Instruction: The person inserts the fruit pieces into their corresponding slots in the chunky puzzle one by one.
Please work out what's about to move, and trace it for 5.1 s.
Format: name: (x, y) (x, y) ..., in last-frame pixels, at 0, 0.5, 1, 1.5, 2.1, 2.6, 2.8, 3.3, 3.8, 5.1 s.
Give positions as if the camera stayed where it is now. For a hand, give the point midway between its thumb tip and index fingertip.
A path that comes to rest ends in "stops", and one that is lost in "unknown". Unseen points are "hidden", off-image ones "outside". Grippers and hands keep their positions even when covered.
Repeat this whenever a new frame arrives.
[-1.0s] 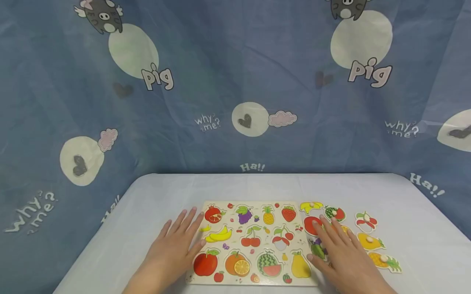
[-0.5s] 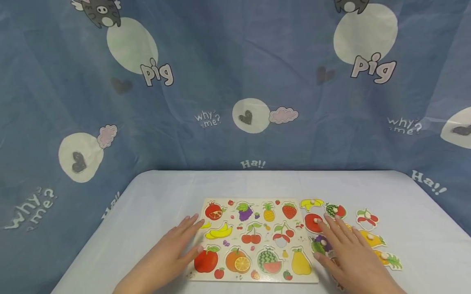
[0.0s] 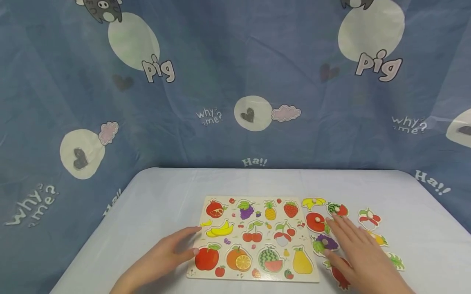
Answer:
red pomegranate puzzle piece: (341, 274) (341, 274) (341, 274) (341, 274) (341, 274) (343, 272) (342, 272) (342, 272) (343, 272) (328, 260)
left hand: (194, 241) (193, 249) (192, 252) stops
right hand: (314, 239) (318, 239) (326, 238) (331, 243) (329, 260) (331, 268) (331, 269) (333, 270) (334, 270) (321, 260)

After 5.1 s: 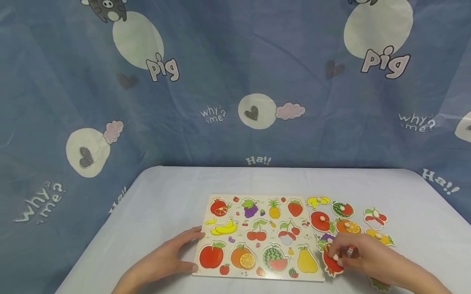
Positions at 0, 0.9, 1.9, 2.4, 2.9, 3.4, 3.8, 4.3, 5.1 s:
red pomegranate puzzle piece: (333, 259) (319, 249) (298, 234) (290, 231) (285, 223) (276, 215) (268, 214) (255, 214) (246, 209)
right hand: (326, 260) (313, 249) (294, 234) (286, 231) (279, 222) (270, 217) (261, 216) (250, 215) (240, 210)

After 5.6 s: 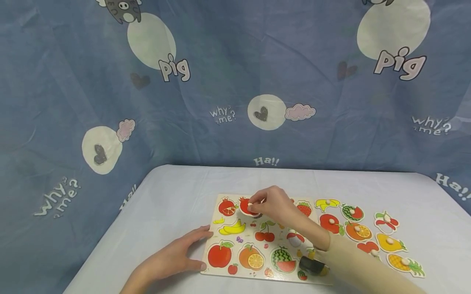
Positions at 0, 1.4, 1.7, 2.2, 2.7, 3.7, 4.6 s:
red pomegranate puzzle piece: (249, 207) (234, 200) (231, 201) (228, 203) (228, 205) stops
right hand: (241, 207) (227, 199) (224, 200) (221, 201) (221, 204) stops

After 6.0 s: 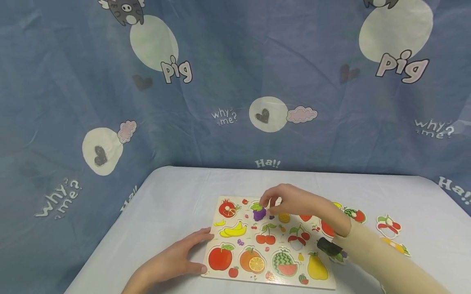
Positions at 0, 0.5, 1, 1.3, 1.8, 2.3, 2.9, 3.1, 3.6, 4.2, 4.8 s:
purple grapes puzzle piece: (339, 254) (339, 254) (339, 254) (339, 254) (339, 254) (339, 254) (343, 250) (343, 250) (344, 250) (342, 245) (334, 238)
right hand: (257, 209) (274, 213) (293, 219) (303, 223) (320, 235) (329, 245) (332, 248) (333, 249) (332, 249) (332, 245) (325, 239)

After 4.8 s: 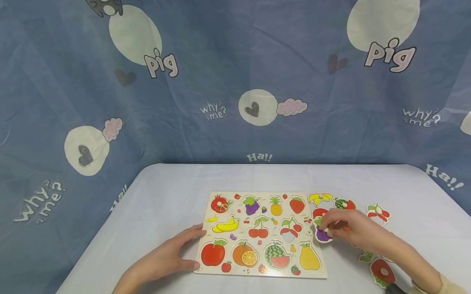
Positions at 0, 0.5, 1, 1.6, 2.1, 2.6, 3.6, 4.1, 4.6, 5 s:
purple grapes puzzle piece: (323, 231) (313, 226) (302, 224) (291, 215) (282, 210) (272, 206) (255, 203) (253, 203) (251, 204) (250, 206)
right hand: (315, 231) (306, 227) (295, 222) (284, 216) (275, 211) (265, 206) (249, 202) (247, 201) (244, 203) (243, 205)

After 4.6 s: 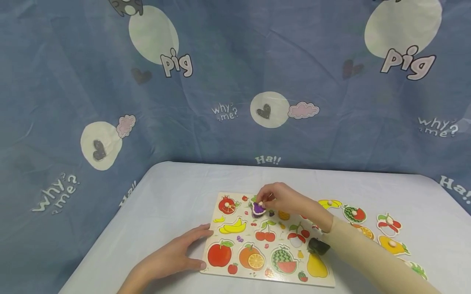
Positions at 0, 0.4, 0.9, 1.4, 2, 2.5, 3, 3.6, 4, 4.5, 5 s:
right hand: (252, 205) (251, 207) (251, 208) (252, 207) (251, 207) (256, 203) (264, 201) (282, 201) (295, 202) (311, 208) (326, 220)

